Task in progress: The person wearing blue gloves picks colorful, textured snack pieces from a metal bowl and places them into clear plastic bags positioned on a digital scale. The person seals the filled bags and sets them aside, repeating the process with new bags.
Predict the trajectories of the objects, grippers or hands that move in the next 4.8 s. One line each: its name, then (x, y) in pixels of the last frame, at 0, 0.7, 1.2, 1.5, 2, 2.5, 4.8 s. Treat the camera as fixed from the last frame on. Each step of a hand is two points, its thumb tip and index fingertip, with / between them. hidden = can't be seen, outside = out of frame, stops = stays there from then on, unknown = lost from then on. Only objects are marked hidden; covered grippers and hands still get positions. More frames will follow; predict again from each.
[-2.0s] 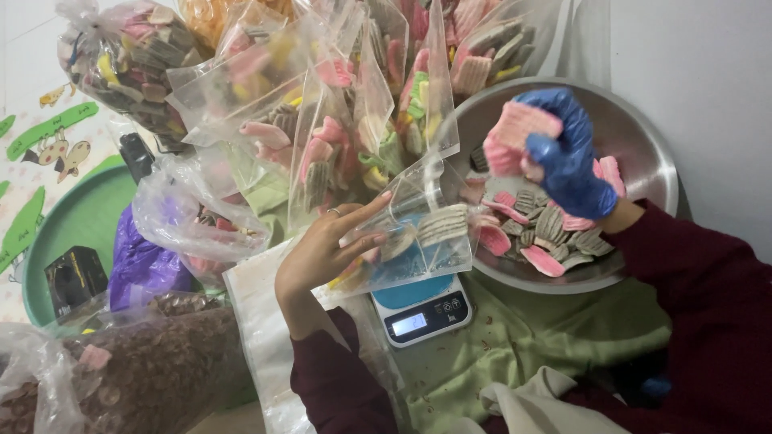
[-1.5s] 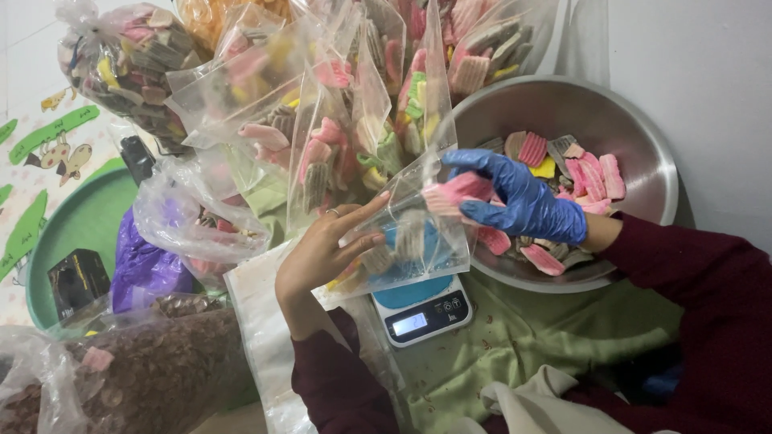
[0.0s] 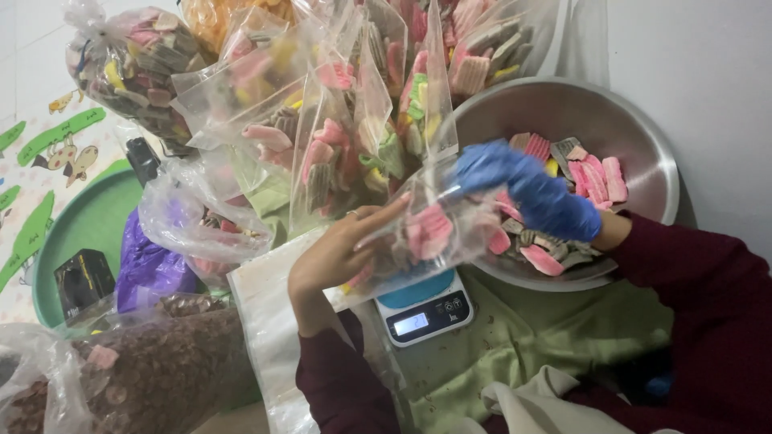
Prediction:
clear plastic snack bag: (413, 231) (392, 228) (409, 229) (410, 230) (418, 231) (418, 232) (409, 238)
handful of pink ridged snacks: (428, 231) (362, 250) (376, 245) (377, 245) (382, 247) (380, 250) hidden
handful of pink and cream snacks: hidden hidden (477, 204) (522, 136) (510, 167) (499, 185) (396, 254)
left hand: (390, 248)/(405, 203) (360, 251)/(359, 197) (387, 241)/(392, 189) (387, 240)/(393, 189) (391, 243)/(397, 193) (390, 241)/(396, 193) (406, 300)/(381, 186)
right hand: (505, 209)/(455, 193) (499, 268)/(460, 213) (489, 235)/(460, 189) (498, 173)/(505, 91) (498, 163)/(536, 94) (483, 166)/(514, 114) (521, 218)/(458, 221)

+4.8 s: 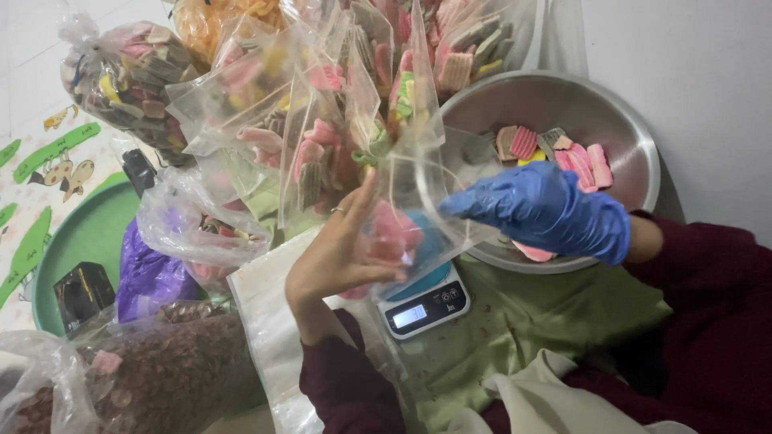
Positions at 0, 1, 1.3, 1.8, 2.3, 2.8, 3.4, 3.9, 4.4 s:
clear plastic snack bag: (404, 219) (406, 215) (412, 214) (411, 215) (406, 215) (408, 216) (405, 215) (414, 188) (405, 195)
handful of pink and cream snacks: (392, 235) (386, 230) (386, 231) (382, 231) (380, 229) (372, 240) (370, 242) hidden hidden
handful of mixed-color ridged snacks: hidden (520, 156) (497, 167) (529, 85) (493, 127) (460, 168) (456, 189) (432, 154) (392, 206)
left hand: (403, 279)/(375, 168) (377, 222)/(387, 188) (380, 224)/(388, 185) (377, 222)/(384, 185) (375, 220)/(385, 184) (378, 222)/(388, 189) (372, 220)/(383, 186) (374, 227)/(355, 153) (410, 243)/(364, 137)
right hand: (510, 197)/(449, 201) (536, 191)/(495, 137) (510, 187)/(483, 161) (521, 117)/(538, 53) (482, 153)/(516, 94) (465, 157)/(458, 138) (473, 116)/(460, 115) (442, 187)/(450, 146) (431, 223)/(435, 121)

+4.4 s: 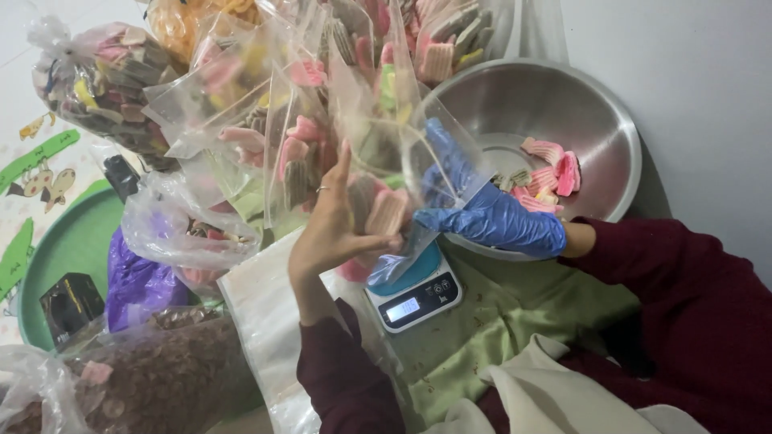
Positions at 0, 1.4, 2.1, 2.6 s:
clear plastic snack bag: (392, 199) (400, 218) stops
handful of mixed-color ridged snacks: (379, 211) (383, 241) (377, 243) (376, 242)
handful of gray ridged snacks: hidden (467, 154) (480, 144) (479, 133)
left hand: (399, 247)/(347, 144) (359, 227)/(379, 186) (360, 222)/(372, 188) (358, 221)/(371, 187)
right hand: (420, 226)/(418, 123) (502, 211)/(454, 174) (494, 171)/(484, 154) (499, 156)/(479, 116)

